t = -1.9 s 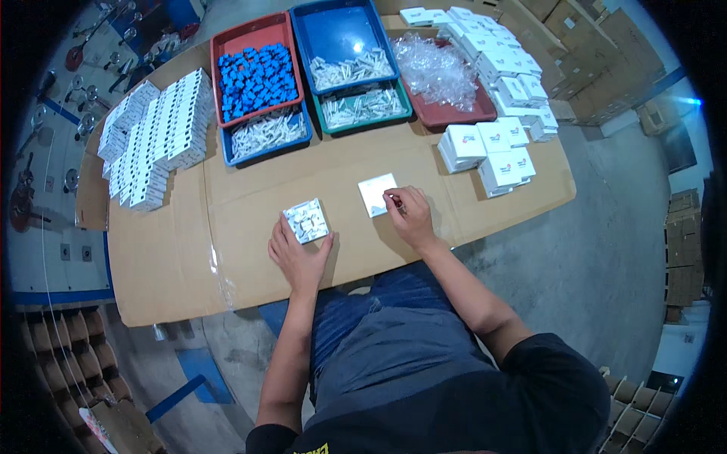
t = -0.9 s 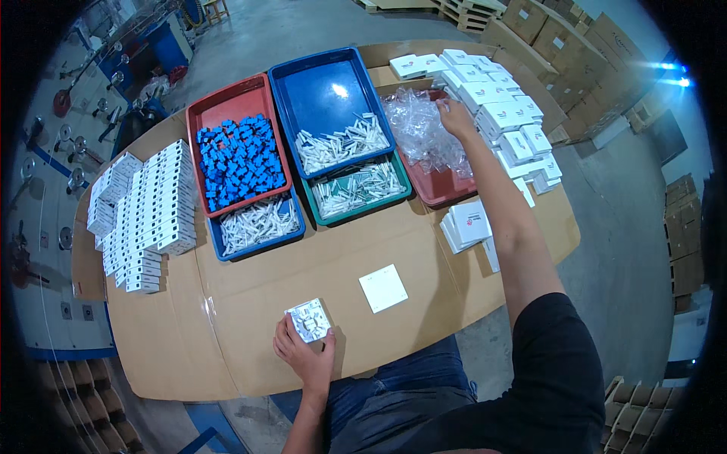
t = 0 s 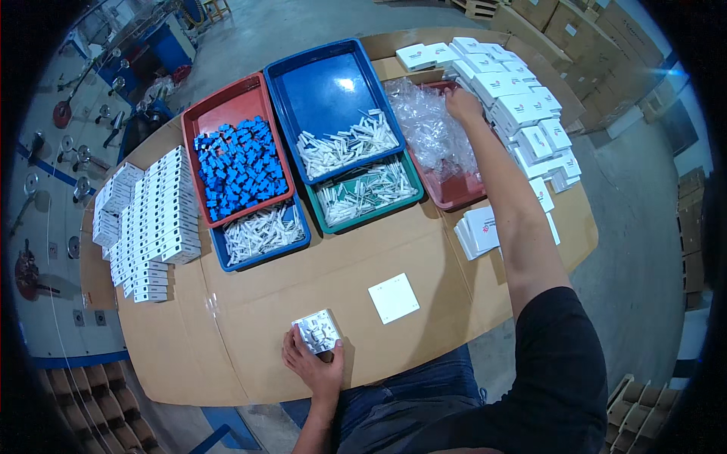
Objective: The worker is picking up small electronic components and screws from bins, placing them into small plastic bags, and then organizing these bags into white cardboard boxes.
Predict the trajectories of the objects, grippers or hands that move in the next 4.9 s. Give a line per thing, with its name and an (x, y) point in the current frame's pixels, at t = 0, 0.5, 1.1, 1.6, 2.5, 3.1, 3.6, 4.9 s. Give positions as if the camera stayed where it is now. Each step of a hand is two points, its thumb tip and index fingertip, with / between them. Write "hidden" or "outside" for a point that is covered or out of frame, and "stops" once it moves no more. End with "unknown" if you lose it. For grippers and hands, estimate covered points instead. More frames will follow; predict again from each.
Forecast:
small clear plastic bag: hidden hidden (451, 77) (458, 250) (393, 342) (356, 341) (372, 330) (358, 334)
left hand: (337, 345)/(294, 327) (337, 344)/(294, 328) (332, 341)/(290, 328) (372, 317)/(392, 305) (368, 345)/(363, 339) (329, 340)/(342, 331) (338, 338)/(349, 323) (353, 340)/(358, 327)
right hand: (444, 90)/(454, 98) (439, 94)/(452, 99) (459, 89)/(457, 79) (476, 266)/(471, 262) (412, 332)/(394, 324) (422, 311)/(409, 305) (398, 324)/(385, 327) (367, 350)/(360, 331)

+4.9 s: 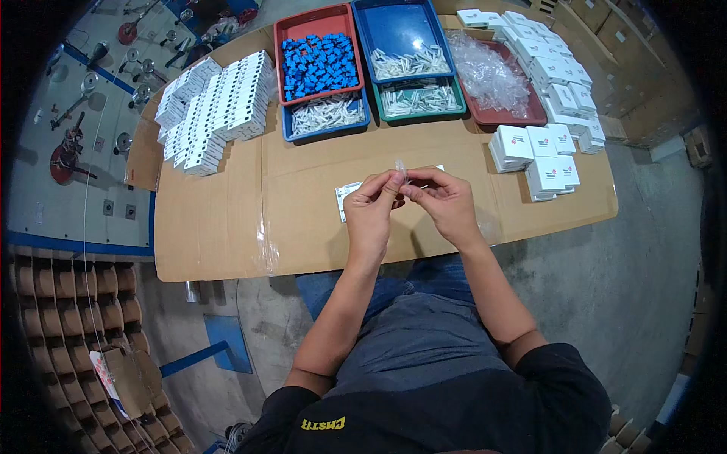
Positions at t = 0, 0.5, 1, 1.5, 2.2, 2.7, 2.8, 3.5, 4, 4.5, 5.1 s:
small clear plastic bag: (401, 174) (418, 169) (402, 187) (394, 185) (394, 189) (391, 188) (391, 189) (406, 205) (402, 203) (398, 197) (408, 208)
left hand: (396, 174)/(401, 172) (417, 186)/(417, 186) (384, 174)/(395, 168) (376, 176)/(389, 171) (373, 181)/(381, 177) (372, 182)/(376, 179) (373, 183)/(376, 178) (401, 204)/(384, 170) (407, 217)/(401, 188) (410, 212)/(396, 182) (421, 223)/(410, 191)
right hand: (406, 189)/(403, 173) (429, 168)/(425, 163) (411, 186)/(410, 175) (412, 187)/(407, 176) (412, 196)/(408, 190) (417, 196)/(404, 188) (414, 198)/(402, 190) (412, 198)/(402, 191) (409, 206)/(404, 200) (420, 179)/(408, 174) (419, 186)/(402, 184)

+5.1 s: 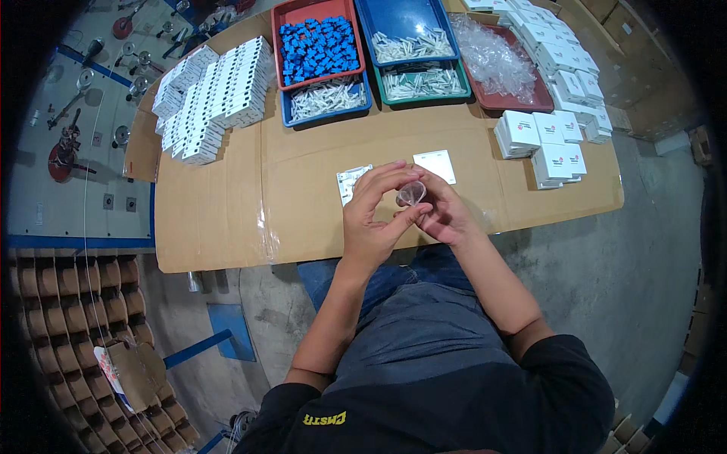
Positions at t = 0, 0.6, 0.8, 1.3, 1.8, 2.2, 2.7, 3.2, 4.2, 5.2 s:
small clear plastic bag: (411, 194) (403, 190) (401, 187) (396, 190) (391, 187) (387, 191) (384, 221) (383, 228) (378, 217) (368, 201)
white wall plug with screw: hidden hidden hidden hidden hidden hidden hidden hidden (431, 98) (372, 190)
left hand: (425, 210)/(413, 177) (419, 206)/(397, 164) (418, 204)/(397, 167) (413, 200)/(399, 171) (407, 198)/(388, 166) (404, 199)/(387, 173) (375, 215)/(394, 213) (375, 219)/(393, 220) (370, 212)/(388, 209) (388, 212)/(371, 185)
right hand: (423, 171)/(405, 169) (413, 183)/(400, 188) (421, 167)/(410, 168) (407, 210)/(408, 190) (421, 199)/(418, 182) (424, 181)/(425, 178) (441, 119)/(441, 114) (426, 89)/(427, 86) (438, 98)/(428, 95) (380, 190)/(382, 189)

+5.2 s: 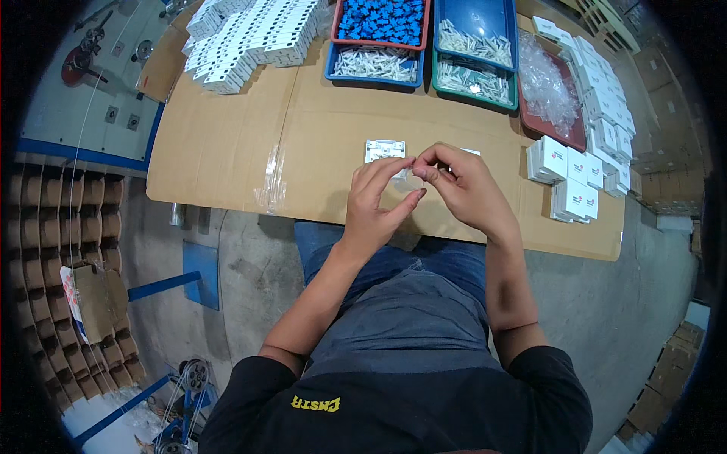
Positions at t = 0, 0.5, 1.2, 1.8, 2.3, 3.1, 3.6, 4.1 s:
small clear plastic bag: (403, 176) (399, 174) (387, 198) (381, 195) (388, 189) (379, 184) (384, 187) (384, 181)
white wall plug with screw: hidden hidden hidden (408, 61) (422, 87) (390, 146) (385, 170) hidden
left hand: (419, 193)/(411, 161) (413, 190)/(403, 159) (397, 204)/(392, 178) (393, 203)/(386, 175) (399, 201)/(388, 172) (355, 171)/(390, 166) (368, 175)/(389, 163) (365, 173)/(389, 153)
right hand: (420, 169)/(421, 168) (412, 166)/(415, 165) (398, 68)/(398, 67) (404, 64)/(406, 55) (428, 91)/(433, 85) (399, 144)/(396, 136) (395, 168)/(392, 160) (396, 169)/(388, 163)

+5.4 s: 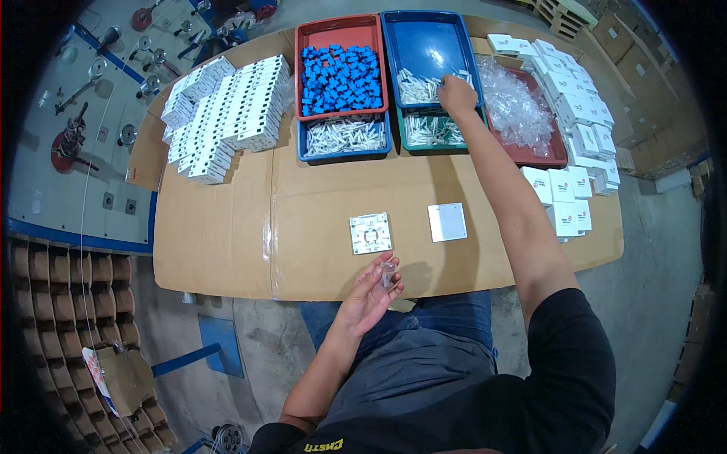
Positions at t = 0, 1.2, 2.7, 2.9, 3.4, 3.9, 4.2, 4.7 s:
small clear plastic bag: (389, 274) (389, 251) (376, 256) (382, 254) (377, 250) (380, 244) (375, 244) (375, 253)
left hand: (376, 269)/(390, 254) (368, 240)/(389, 226) (346, 238)/(394, 233) (343, 238)/(390, 230) (348, 229)/(386, 221) (361, 232)/(390, 229) (358, 237)/(381, 232) (356, 245)/(380, 239)
right hand: (443, 87)/(443, 85) (407, 203)/(405, 192) (392, 250)/(390, 247) (396, 255)/(394, 251) (389, 242)/(391, 241) (392, 234)/(388, 230) (409, 187)/(408, 185) (454, 125)/(453, 122)

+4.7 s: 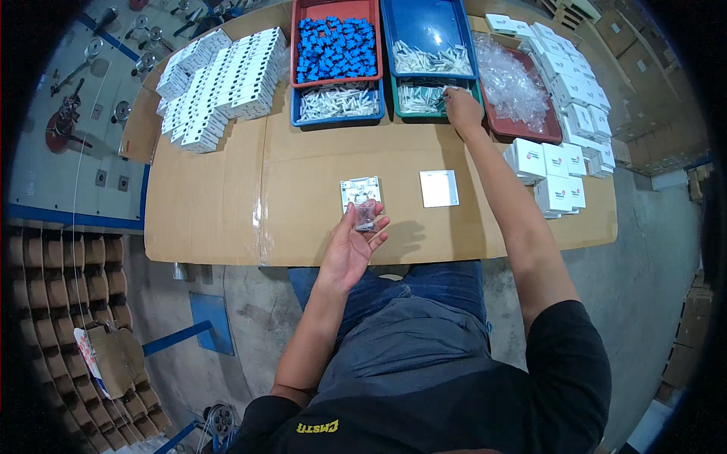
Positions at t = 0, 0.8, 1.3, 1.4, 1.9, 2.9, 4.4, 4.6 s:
small clear plastic bag: (365, 215) (367, 208) (363, 214) (361, 216) (365, 218) (364, 221) (359, 230) (355, 227)
white wall plug with screw: hidden (397, 163) (361, 208) (356, 212) hidden hidden hidden hidden
left hand: (346, 206)/(370, 202) (347, 201)/(374, 195) (343, 202)/(368, 201) (341, 203)/(365, 201) (343, 204)/(374, 201) (346, 207)/(377, 215) (347, 223)/(373, 218) (343, 219)/(370, 212)
right hand: (448, 98)/(446, 95) (406, 159)/(405, 152) (370, 203)/(373, 195) (366, 206)/(370, 198) (374, 220)/(369, 212) (374, 221)/(373, 214) (374, 104)/(366, 103) (372, 100)/(365, 93)

